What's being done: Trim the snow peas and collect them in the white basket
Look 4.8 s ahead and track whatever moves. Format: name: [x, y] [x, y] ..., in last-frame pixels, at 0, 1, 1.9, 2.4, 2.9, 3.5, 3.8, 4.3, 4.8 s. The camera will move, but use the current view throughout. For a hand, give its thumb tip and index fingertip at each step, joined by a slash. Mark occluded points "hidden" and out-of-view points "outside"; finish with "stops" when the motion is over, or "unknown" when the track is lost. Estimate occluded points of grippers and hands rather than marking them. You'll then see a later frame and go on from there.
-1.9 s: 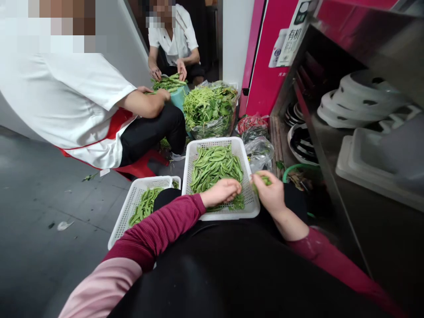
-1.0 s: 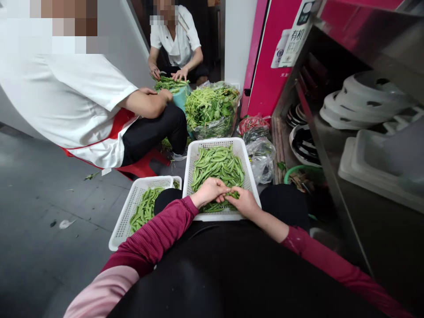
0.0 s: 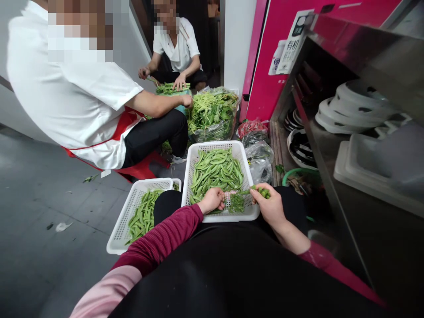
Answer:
bunch of green snow peas: [262, 192] [289, 176] [244, 200] [245, 201] [259, 204] [246, 201] [259, 186] [264, 193] [246, 203]
left hand: [224, 195]/[227, 197] [231, 204]/[236, 202] [230, 186]/[230, 192] [235, 204]/[235, 206] [225, 196]/[227, 199] [235, 202]/[228, 204] [236, 190]/[239, 199] [224, 199]/[221, 201] [235, 201]/[232, 205]
right hand: [251, 190]/[254, 191] [289, 165]/[289, 170] [237, 192]/[240, 195] [240, 191]/[242, 193] [252, 198]/[254, 200] [242, 212]/[244, 207] [253, 179]/[255, 181] [255, 187]/[257, 186] [240, 192]/[241, 196]

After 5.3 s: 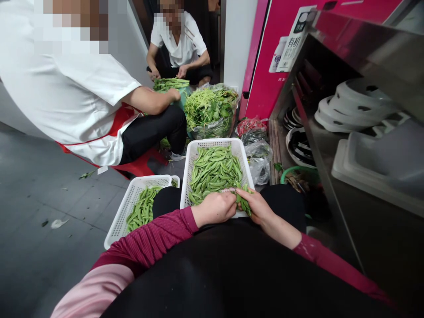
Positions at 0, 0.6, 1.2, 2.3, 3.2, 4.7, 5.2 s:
bunch of green snow peas: [243, 201] [249, 207] [244, 198] [246, 195] [263, 188] [267, 188] [240, 197]
left hand: [235, 205]/[233, 204] [220, 187]/[221, 192] [233, 200]/[227, 203] [228, 199]/[227, 200] [224, 200]/[225, 195] [223, 197]/[222, 197] [235, 184]/[235, 184]
right hand: [237, 189]/[237, 191] [239, 199]/[241, 201] [238, 209]/[239, 204] [237, 194]/[237, 190] [252, 185]/[255, 184] [262, 180]/[261, 175] [234, 193]/[232, 191]

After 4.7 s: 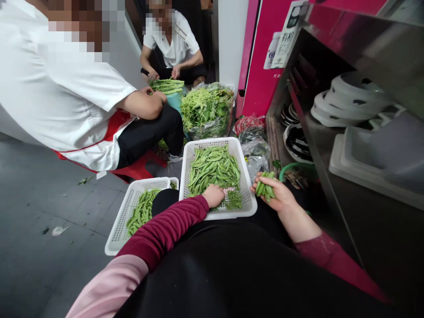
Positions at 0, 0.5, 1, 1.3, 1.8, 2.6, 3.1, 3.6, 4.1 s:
bunch of green snow peas: [265, 187] [238, 198] [242, 196] [242, 195] [248, 192] [273, 180] [261, 189] [248, 197] [244, 206]
left hand: [222, 198]/[221, 198] [232, 185]/[233, 185] [229, 188]/[227, 196] [231, 191]/[229, 198] [234, 196]/[232, 205] [223, 195]/[223, 196] [225, 197]/[223, 198] [223, 179]/[226, 178] [230, 187]/[230, 185]
right hand: [259, 180]/[259, 175] [232, 194]/[230, 192] [234, 198]/[234, 193] [235, 198]/[235, 194] [242, 188]/[242, 187] [271, 167]/[269, 169] [257, 179]/[255, 177] [241, 190]/[241, 186] [235, 199]/[233, 196]

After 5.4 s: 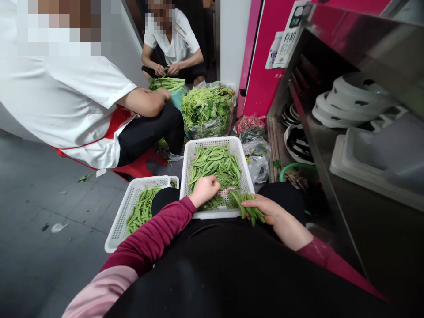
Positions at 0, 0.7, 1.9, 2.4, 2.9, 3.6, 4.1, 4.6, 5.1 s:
bunch of green snow peas: [250, 208] [249, 204] [196, 185] hidden hidden hidden hidden hidden hidden
small bunch of green snow peas: hidden hidden hidden hidden hidden [222, 193] [227, 191] [229, 193] [244, 182]
left hand: [217, 185]/[218, 189] [231, 205]/[228, 209] [230, 213]/[233, 212] [223, 220]/[220, 223] [205, 208]/[210, 207] [218, 191]/[219, 191] [224, 190]/[223, 191] [228, 193]/[226, 199] [226, 205]/[228, 201]
right hand: [242, 205]/[240, 203] [242, 206]/[240, 203] [192, 179]/[191, 177] [117, 194]/[126, 189] [233, 201]/[230, 203] [222, 197]/[218, 191] [227, 194]/[222, 192] [232, 196]/[224, 194] [247, 183]/[242, 178]

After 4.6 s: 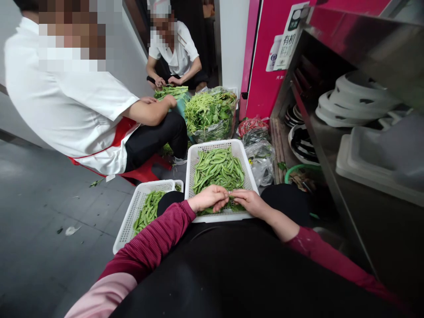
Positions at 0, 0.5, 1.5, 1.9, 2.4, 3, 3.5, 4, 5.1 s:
small bunch of green snow peas: [231, 196] [246, 185] [278, 175] [249, 191] [238, 197] [252, 192] [252, 190] [246, 189] [235, 198]
left hand: [230, 197]/[228, 202] [229, 208]/[231, 204] [232, 209]/[232, 204] [228, 205]/[224, 203] [233, 197]/[233, 199] [232, 205]/[230, 207] [236, 200]/[237, 204] [234, 189]/[234, 198] [233, 196]/[231, 200]
right hand: [235, 199]/[227, 197] [249, 186]/[244, 181] [272, 168]/[276, 172] [240, 192]/[240, 193] [236, 197]/[234, 197] [242, 192]/[242, 192] [245, 189]/[243, 188] [237, 192]/[239, 193] [235, 191]/[238, 197]

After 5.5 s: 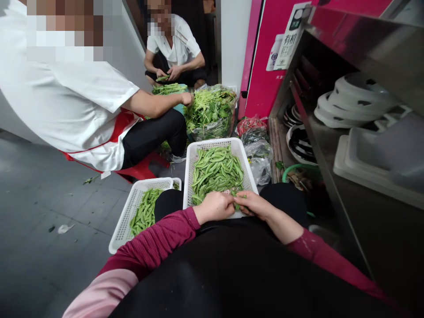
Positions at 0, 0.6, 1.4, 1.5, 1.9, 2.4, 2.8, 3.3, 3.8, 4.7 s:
small bunch of green snow peas: [237, 202] [237, 202] [266, 181] [265, 184] [239, 197] [228, 203] [234, 197] [239, 198] [258, 184] [271, 174]
left hand: [228, 200]/[228, 204] [232, 199]/[233, 199] [230, 200]/[237, 199] [221, 203]/[226, 202] [214, 207]/[212, 204] [221, 202]/[218, 205] [227, 193]/[227, 199] [232, 196]/[231, 200] [231, 205]/[237, 190] [238, 196]/[239, 201]
right hand: [234, 198]/[239, 205] [237, 202]/[239, 208] [259, 179]/[256, 179] [263, 175]/[262, 175] [234, 197]/[231, 195] [230, 205]/[225, 198] [235, 198]/[234, 196] [235, 198]/[236, 200] [250, 185]/[254, 189] [277, 167]/[279, 174]

